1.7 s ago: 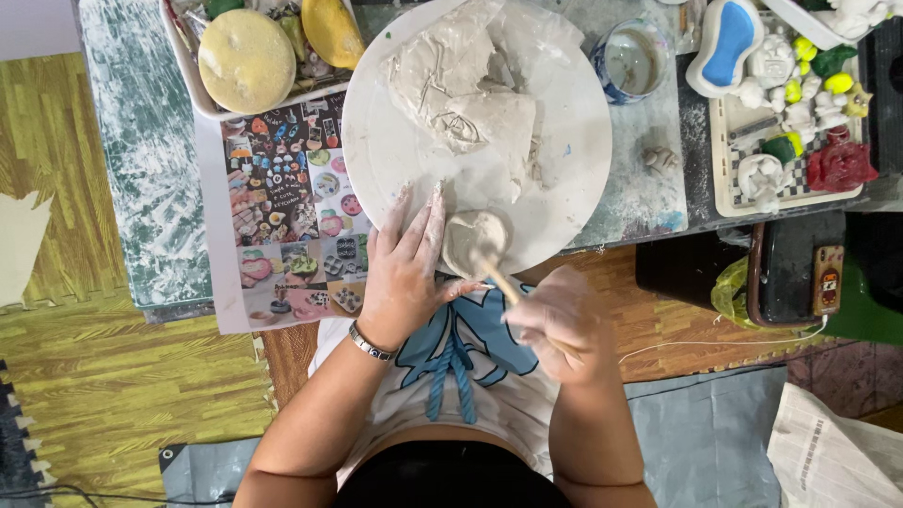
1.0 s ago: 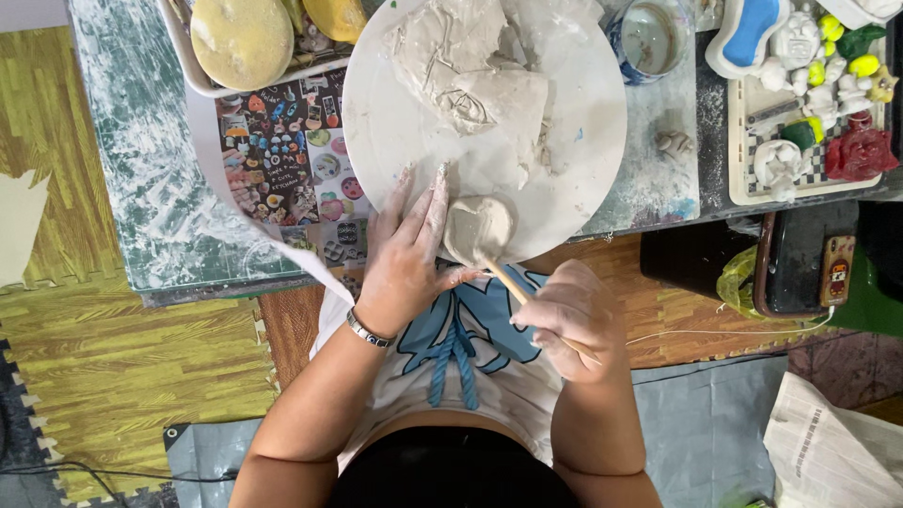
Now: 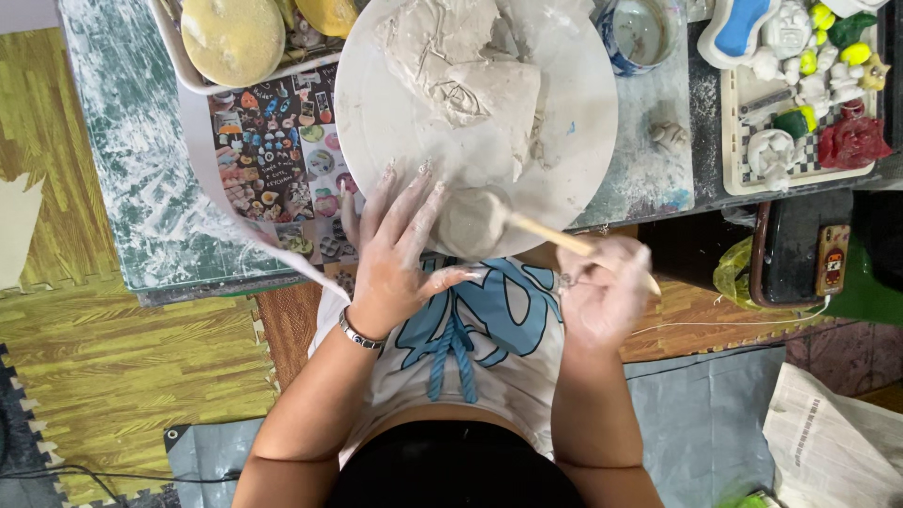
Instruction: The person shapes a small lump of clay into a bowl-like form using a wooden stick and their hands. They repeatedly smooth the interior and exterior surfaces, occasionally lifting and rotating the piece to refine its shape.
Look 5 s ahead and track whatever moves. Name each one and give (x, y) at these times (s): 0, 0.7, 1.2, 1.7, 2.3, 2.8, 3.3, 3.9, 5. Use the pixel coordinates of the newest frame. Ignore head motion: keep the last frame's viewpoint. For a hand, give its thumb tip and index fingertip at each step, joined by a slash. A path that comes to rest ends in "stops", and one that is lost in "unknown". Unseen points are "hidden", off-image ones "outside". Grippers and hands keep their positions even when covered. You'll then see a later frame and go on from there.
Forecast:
small heart-shaped clay bowl: (471, 223) (482, 224) (511, 252) (456, 254) (448, 210) stops
wooden sculpting stick: (578, 247) (549, 208) (588, 217) (575, 181) (543, 265) (545, 254) (527, 267) (515, 258) (531, 258)
left hand: (479, 277)/(437, 185) (444, 273)/(428, 195) (396, 222)/(429, 172) (383, 193)/(477, 153) (384, 187)/(445, 150) (397, 198)/(451, 158) stops
right hand: (651, 257)/(609, 257) (447, 248)/(514, 232) (489, 276)/(568, 249) (480, 259)/(535, 211) (623, 247)/(577, 252) (606, 240)/(581, 239) (551, 287)/(552, 270) (566, 261)/(542, 257) (581, 268)/(560, 263)

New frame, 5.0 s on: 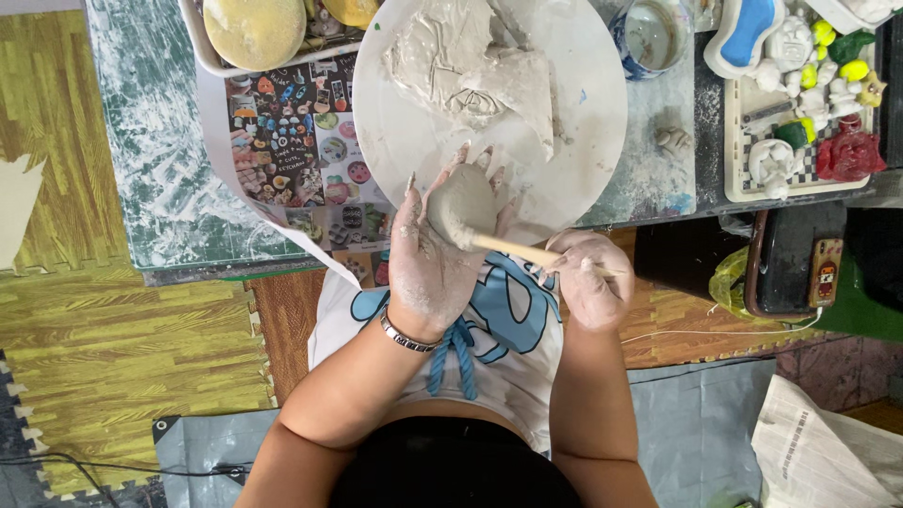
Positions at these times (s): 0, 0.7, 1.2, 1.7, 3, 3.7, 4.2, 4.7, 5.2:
small heart-shaped clay bowl: (461, 206) (464, 211) (477, 220) (473, 220) (478, 219) (478, 222) (483, 225) (484, 241) (489, 239)
wooden sculpting stick: (539, 255) (546, 241) (548, 190) (544, 195) (543, 198) (548, 201) (562, 205) (542, 201) (545, 196)
left hand: (409, 184)/(466, 150) (405, 190)/(471, 153) (426, 213)/(473, 171) (431, 218)/(467, 173) (436, 217)/(463, 176) (437, 230)/(463, 184) (437, 225)/(472, 182) (452, 250)/(486, 190) (469, 262)/(489, 208)
right hand: (588, 268)/(568, 261) (603, 248)/(585, 243) (471, 269)/(517, 233) (467, 262)/(513, 241) (467, 256)/(515, 228) (481, 243)/(522, 236) (464, 249)/(529, 233) (499, 213)/(523, 213) (491, 225)/(526, 221)

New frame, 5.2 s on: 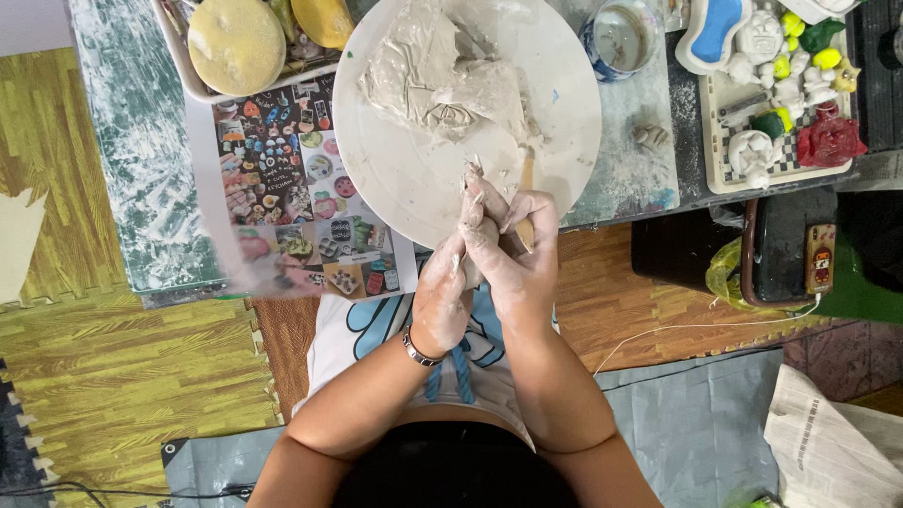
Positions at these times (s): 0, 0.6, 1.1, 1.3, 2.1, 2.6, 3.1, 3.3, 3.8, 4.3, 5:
small heart-shaped clay bowl: (476, 247) (459, 237) (454, 239) (455, 239) (457, 241) (434, 233) (445, 233) (444, 232) (434, 230) (435, 232) (427, 229)
wooden sculpting stick: (526, 202) (554, 208) (550, 196) (538, 206) (546, 198) (561, 226) (529, 241) (535, 236) (557, 247) (525, 264) (527, 265)
left hand: (456, 270)/(475, 216) (408, 217)/(464, 188) (406, 216)/(462, 187) (403, 219)/(463, 191) (409, 225)/(452, 194) (387, 210)/(443, 179) (399, 213)/(455, 184) (397, 212)/(454, 182) (388, 209)/(442, 180) (394, 207)/(448, 180) (383, 206)/(440, 174)
right hand: (476, 233)/(509, 227) (468, 282)/(519, 243) (490, 233)/(526, 225) (457, 283)/(509, 250) (493, 243)/(526, 230) (648, 244)/(615, 194) (596, 216)/(563, 224) (598, 212)/(565, 220) (654, 248)/(610, 262) (579, 265)/(557, 262) (578, 270)/(560, 268)

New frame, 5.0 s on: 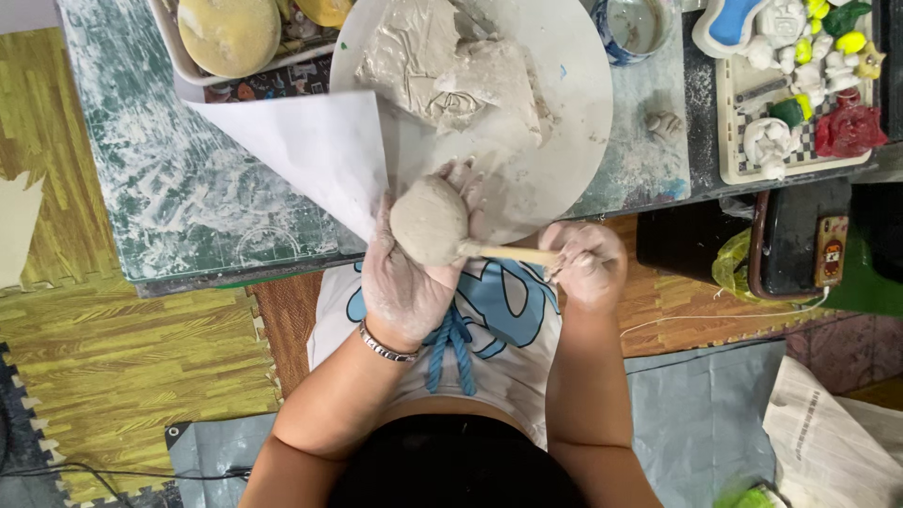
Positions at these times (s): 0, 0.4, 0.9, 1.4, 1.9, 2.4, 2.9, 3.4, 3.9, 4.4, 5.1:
small heart-shaped clay bowl: (429, 220) (446, 220) (465, 229) (457, 230) (465, 222) (461, 227) (477, 259) (493, 277) (478, 221) (521, 239) (495, 242)
wooden sculpting stick: (533, 257) (565, 191) (547, 163) (532, 187) (535, 193) (548, 190) (583, 178) (558, 173) (542, 197) (551, 189) (573, 182)
left hand: (382, 196)/(442, 162) (394, 199)/(452, 169) (416, 208)/(469, 187) (400, 220)/(457, 184) (408, 224)/(455, 180) (399, 210)/(468, 183) (428, 216)/(501, 213) (453, 227)/(508, 246) (440, 222)/(472, 181) (451, 220)/(490, 179) (445, 222)/(490, 189)
right hand: (587, 263)/(567, 259) (564, 281)/(553, 246) (500, 226)/(535, 212) (473, 241)/(515, 220) (462, 247)/(509, 226) (467, 281)/(517, 226) (516, 249)/(558, 212) (525, 233)/(551, 206) (455, 278)/(513, 223) (576, 236)/(543, 218) (497, 245)/(547, 217)

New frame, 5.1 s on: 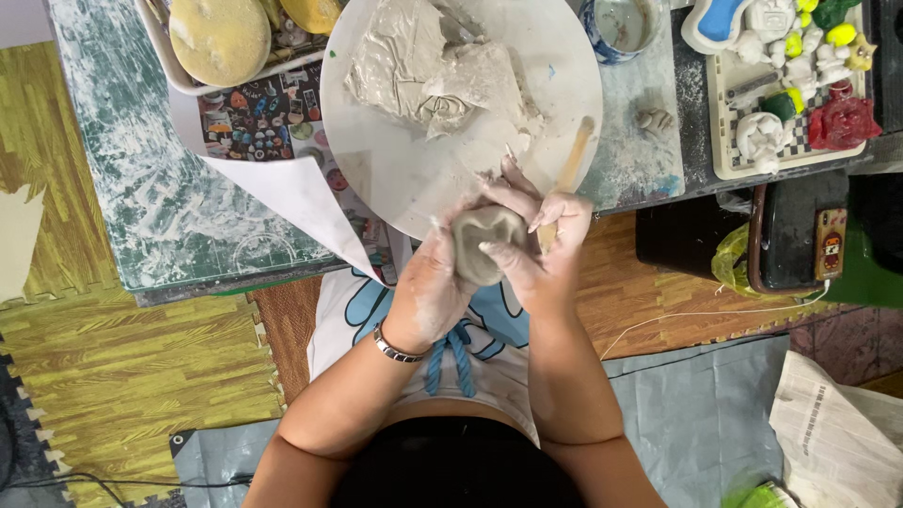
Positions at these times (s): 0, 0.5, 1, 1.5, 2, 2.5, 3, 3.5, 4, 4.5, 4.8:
small heart-shaped clay bowl: (488, 244) (489, 259) (490, 263) (492, 257) (471, 238) (467, 216) (449, 210) (443, 207) stops
wooden sculpting stick: (564, 182) (560, 186) (552, 192) (546, 183) (558, 192) (549, 178) (568, 195) (535, 177) (582, 194) (531, 244) (546, 235)
left hand: (437, 225)/(483, 191) (447, 236)/(486, 214) (453, 233)/(496, 225) (434, 243)/(495, 210) (394, 213)/(470, 189) (422, 221)/(406, 155) (473, 249)/(417, 159) (466, 268)/(408, 168) (465, 264)/(390, 167) (465, 244)/(384, 163) (463, 253)/(381, 163)
right hand: (489, 247)/(539, 218) (492, 256)/(541, 221) (487, 266)/(531, 230) (478, 250)/(521, 218) (475, 272)/(524, 220) (447, 261)/(507, 219) (479, 254)/(534, 230) (446, 238)/(493, 202) (602, 270)/(578, 222) (572, 249)/(555, 239) (594, 240)/(576, 235)

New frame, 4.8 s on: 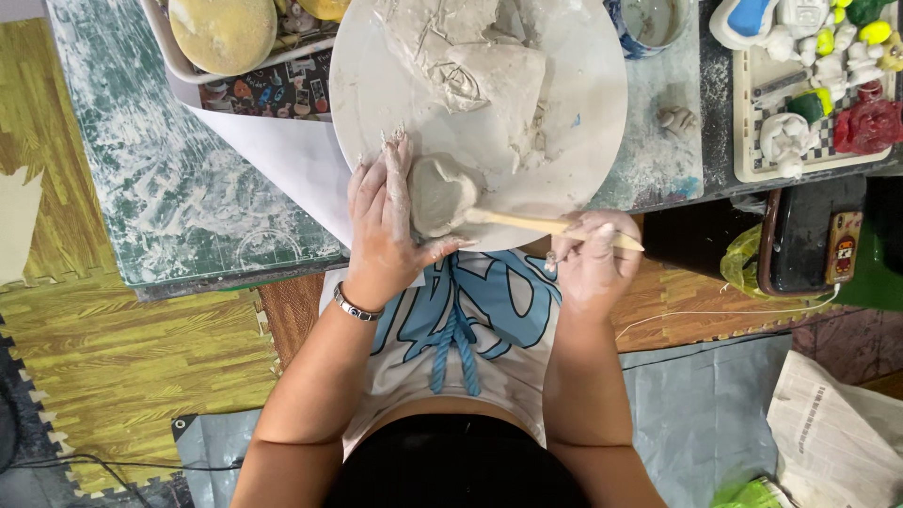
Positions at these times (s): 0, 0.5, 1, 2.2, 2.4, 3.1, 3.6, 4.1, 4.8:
small heart-shaped clay bowl: (443, 196) (447, 196) (444, 196) (457, 193) (458, 195) (458, 196) (453, 197) (467, 202) (451, 196)
wooden sculpting stick: (555, 229) (544, 241) (530, 248) (542, 156) (541, 156) (540, 165) (542, 174) (564, 168) (538, 195)
left hand: (468, 245)/(387, 150) (472, 252)/(388, 152) (472, 250)/(388, 150) (473, 261)/(414, 162) (472, 259)/(413, 163) (469, 254)/(414, 158) (462, 257)/(408, 161) (454, 252)/(422, 175) (423, 186)/(416, 140)
right hand: (604, 235)/(586, 229) (593, 250)/(570, 242) (559, 266)/(544, 267) (469, 192)/(509, 186) (459, 214)/(511, 191) (459, 227)/(512, 197) (482, 205)/(515, 200) (525, 192)/(538, 192) (468, 223)/(502, 216)

